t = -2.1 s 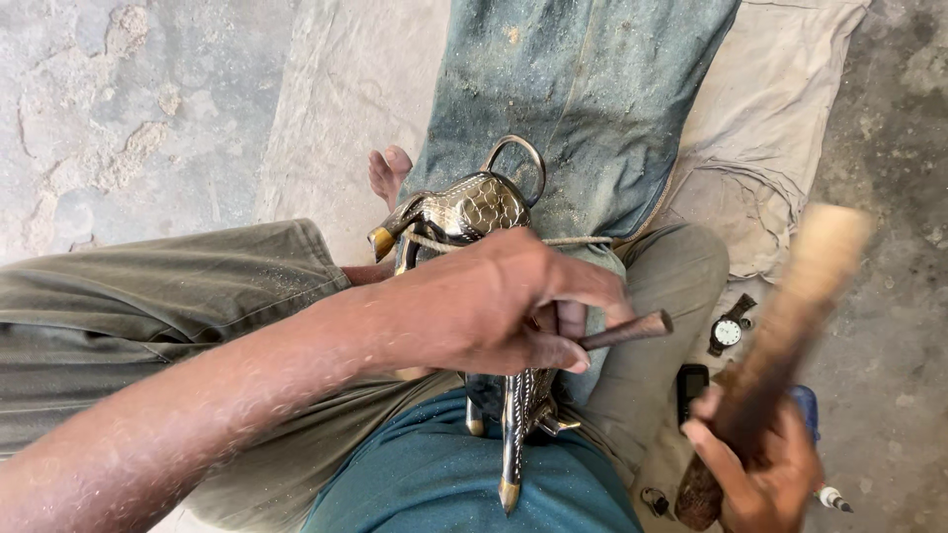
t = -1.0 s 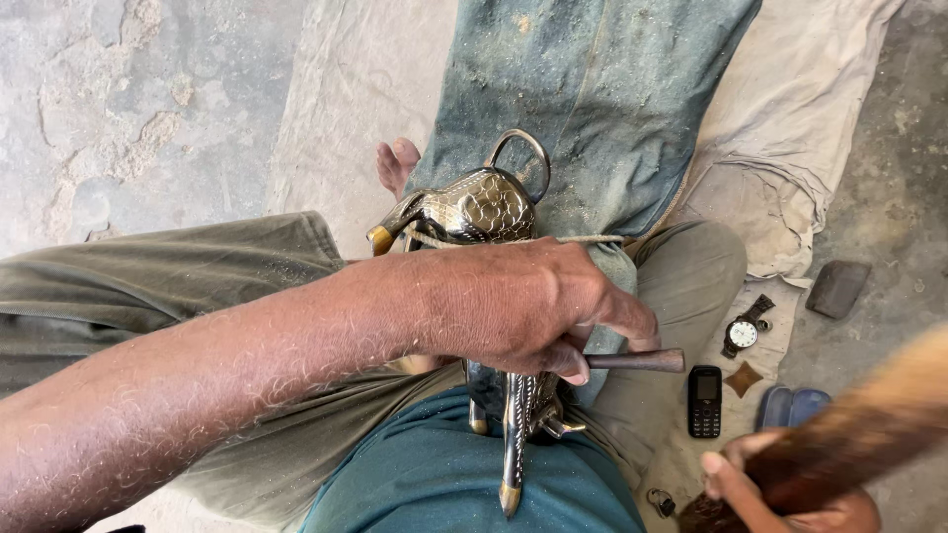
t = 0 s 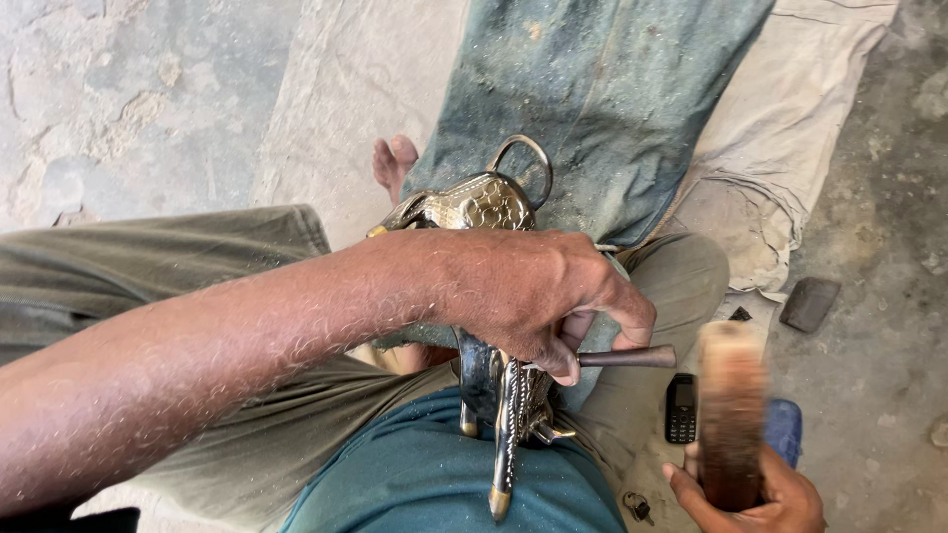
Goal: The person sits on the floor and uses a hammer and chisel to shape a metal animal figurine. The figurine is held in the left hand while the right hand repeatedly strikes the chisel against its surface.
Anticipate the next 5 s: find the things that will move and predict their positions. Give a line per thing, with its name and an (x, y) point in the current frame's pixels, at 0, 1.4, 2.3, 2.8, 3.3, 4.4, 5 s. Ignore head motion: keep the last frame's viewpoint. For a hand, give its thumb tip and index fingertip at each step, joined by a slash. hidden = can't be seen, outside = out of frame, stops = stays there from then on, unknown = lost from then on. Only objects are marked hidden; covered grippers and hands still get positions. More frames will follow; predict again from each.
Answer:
small metal chisel: (616, 358) (628, 347) (630, 339) (628, 338) (627, 333) stops
wooden mallet stick: (730, 417) (777, 408) (910, 434) (811, 382) (787, 384) (774, 401) (821, 406)
left hand: (570, 387)/(621, 357) (584, 381)/(654, 344) (586, 367)/(656, 324) (585, 371)/(647, 338) (580, 366)/(628, 333) (586, 364)/(637, 332) (581, 354)/(648, 322)
right hand: (695, 477)/(715, 452) (760, 460)/(786, 442) (806, 446)/(825, 433) (771, 460)/(795, 432) (767, 457)/(788, 428) (747, 454)/(773, 429) (730, 445)/(756, 428)

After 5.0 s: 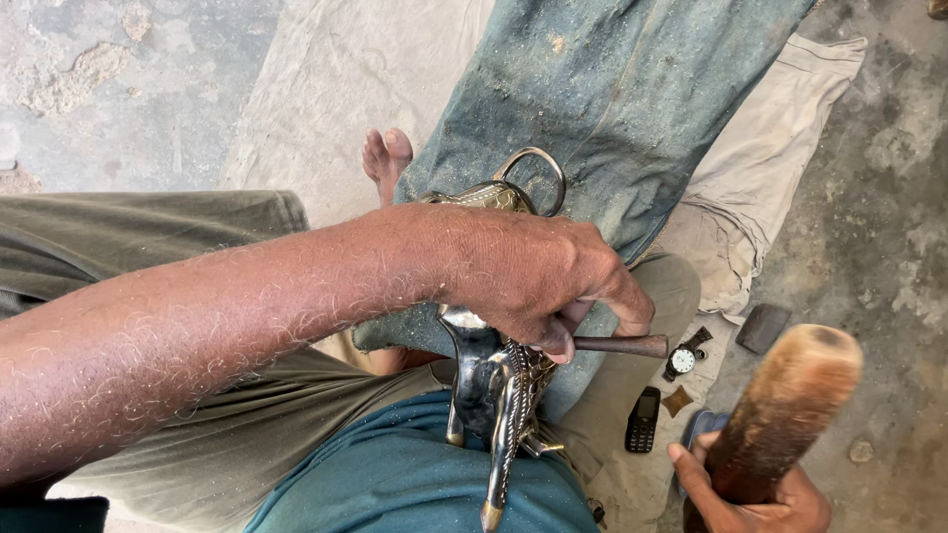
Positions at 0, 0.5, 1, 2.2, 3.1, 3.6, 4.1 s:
engraved brass bull figurine: (493, 338) (493, 338) (497, 320) (572, 289) (561, 295) (499, 267) (514, 277)
small metal chisel: (612, 343) (565, 135) (408, 158) (492, 130) hidden hidden hidden
wooden mallet stick: (773, 426) (639, 376) (594, 395) stops
left hand: (563, 367)/(629, 339) (526, 221)/(558, 150) (442, 177)/(430, 174) (500, 136)/(521, 110) (558, 213)/(494, 108) (485, 182)/(481, 90) (512, 212)/(532, 137)
right hand: (684, 457)/(709, 441) (607, 421)/(627, 389) (509, 441)/(519, 381) (526, 373)/(583, 333) (447, 406)/(528, 334) (429, 413)/(441, 321) (473, 378)/(496, 322)

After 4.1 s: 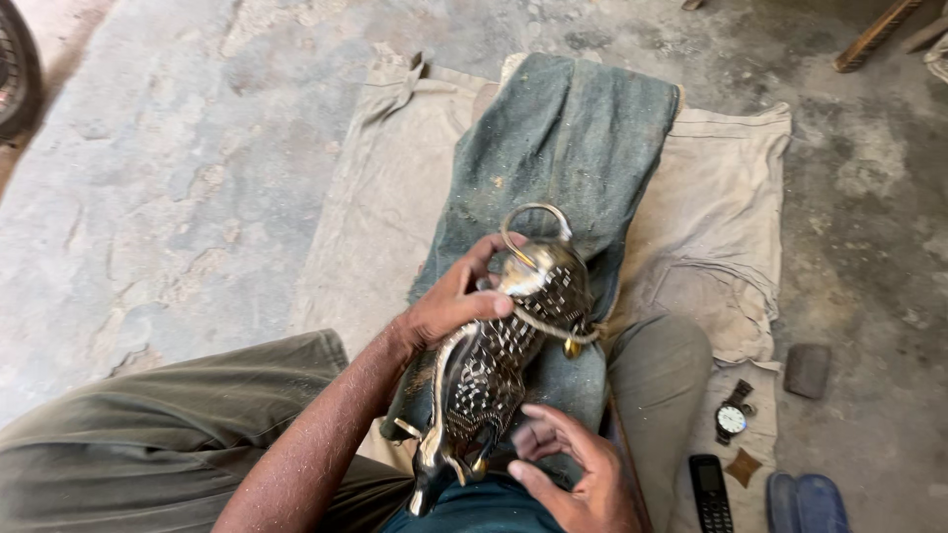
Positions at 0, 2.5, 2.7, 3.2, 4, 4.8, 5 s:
engraved brass bull figurine: (501, 348) (485, 323) stops
small metal chisel: hidden (480, 243) (489, 263) (548, 220) (575, 244) (572, 257) (577, 266)
wooden mallet stick: (625, 452) (798, 318) (769, 370) (815, 275) (761, 224) (858, 236) (902, 248)
left hand: (512, 302)/(524, 240) (489, 297)/(485, 281) (491, 305)/(496, 280) (542, 261)/(551, 227) (558, 277)/(590, 220) (554, 297)/(591, 249) (553, 305)/(590, 252)
right hand: (518, 467)/(531, 407) (703, 399)/(729, 353) (729, 442)/(749, 385) (778, 387)/(795, 327) (816, 307)/(791, 250) (819, 350)/(815, 284) (826, 346)/(828, 277)

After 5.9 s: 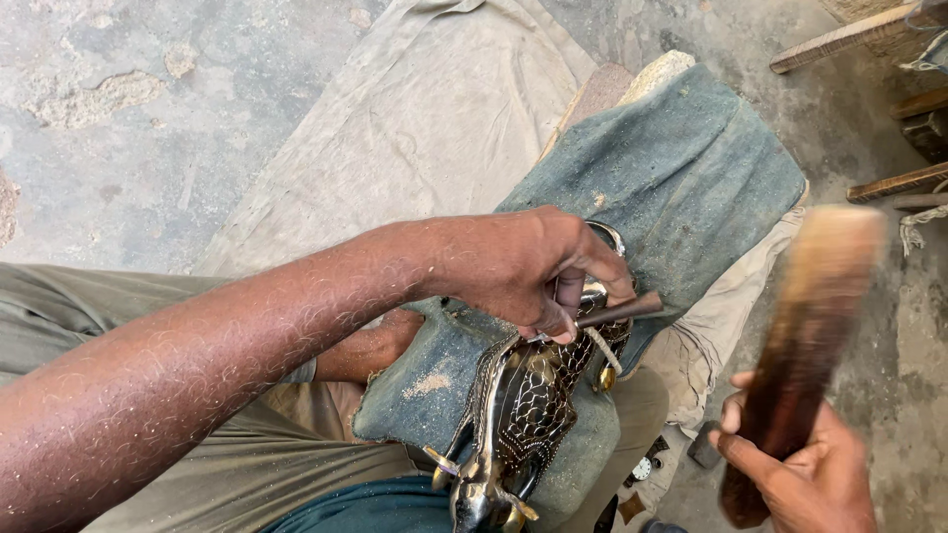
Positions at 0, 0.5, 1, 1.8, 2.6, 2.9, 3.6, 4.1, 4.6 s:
small metal chisel: (610, 314) (606, 297) (613, 322) (618, 318) (618, 319) (622, 339) (620, 342) (610, 349) (587, 343)
wooden mallet stick: (797, 363) (843, 389) (831, 365) (776, 374) (838, 391) (746, 387) (840, 393) (790, 384) (705, 381)
left hand: (568, 340)/(628, 305) (574, 334)/(627, 284) (567, 348)/(629, 319) (565, 349)/(623, 322) (571, 356)/(629, 326) (574, 362)/(635, 337) (563, 366)/(623, 340) (559, 368)/(629, 335) (540, 365)/(612, 323)
right hand: (732, 442)/(740, 387) (742, 437)/(772, 382) (729, 454)/(745, 410) (725, 461)/(743, 411) (725, 463)/(740, 419) (728, 464)/(739, 423) (720, 457)/(745, 421) (704, 450)/(722, 418) (686, 452)/(701, 419)

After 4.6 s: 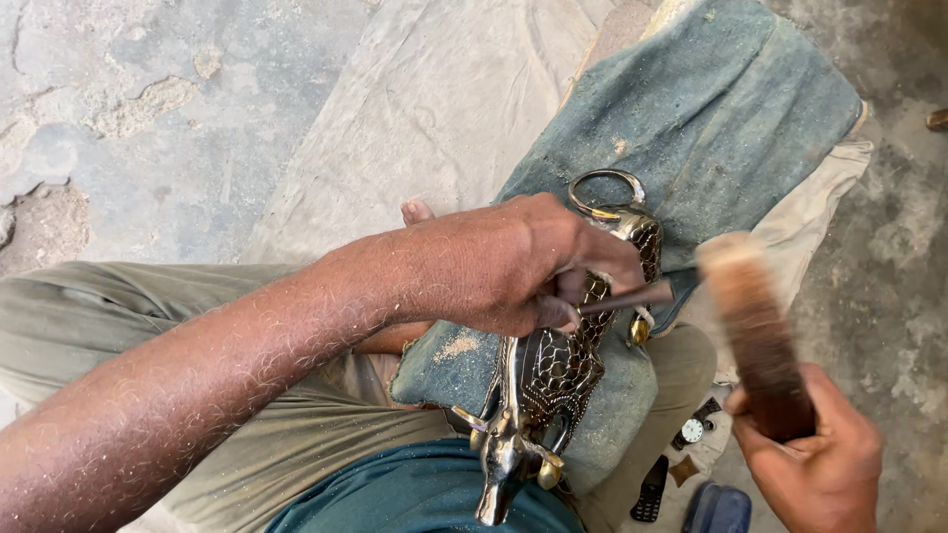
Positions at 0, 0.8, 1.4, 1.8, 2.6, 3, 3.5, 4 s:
small metal chisel: (619, 301) (618, 306) (607, 289) (601, 285) (592, 301) (589, 301) (588, 312) (595, 310)
wooden mallet stick: (755, 338) (749, 346) (827, 347) (826, 317) (826, 329) (843, 307) (731, 322) (848, 293)
left hand: (572, 326)/(644, 279) (580, 325)/(653, 269) (563, 327)/(620, 273) (560, 322)/(611, 264) (556, 336)/(605, 278) (554, 335)/(600, 278) (548, 342)/(592, 291) (548, 345)/(591, 291)
right hand: (737, 411)/(752, 377) (731, 412)/(747, 373) (724, 400)/(741, 361) (738, 403)/(747, 359) (737, 400)/(766, 365) (747, 401)/(764, 349) (748, 398)/(754, 354) (770, 396)/(781, 353)

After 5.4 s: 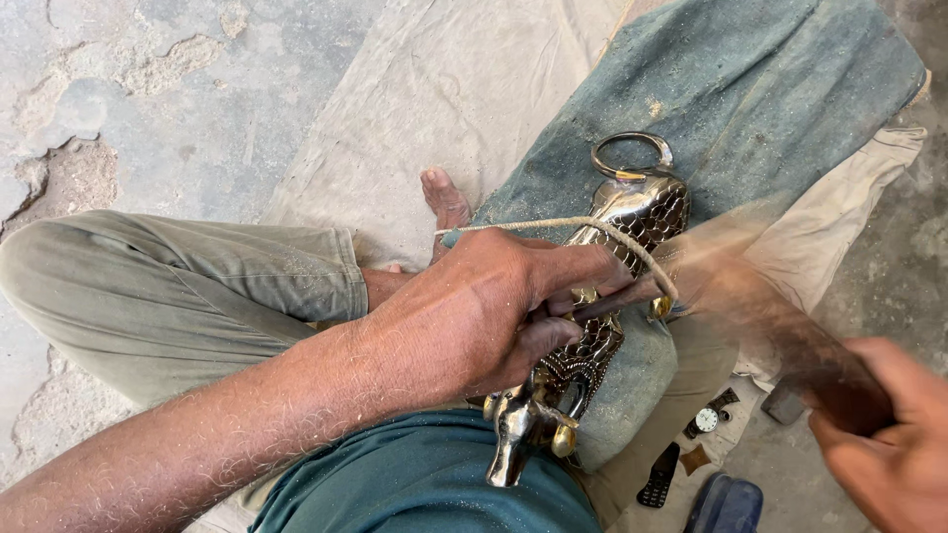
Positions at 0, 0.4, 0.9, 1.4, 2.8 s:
small metal chisel: (613, 302) (614, 308) (609, 313) (605, 305) (583, 193)
wooden mallet stick: (785, 338) (895, 305) (776, 327) (901, 389) outside
left hand: (573, 338)/(622, 276) (574, 349)/(630, 286) (574, 354)/(619, 291) (568, 355)/(606, 290) (592, 225)/(587, 173)
right hand: (800, 403)/(815, 364) (802, 401)/(811, 346) (815, 399)/(822, 344) (826, 398)/(864, 349) (862, 207)/(920, 108)

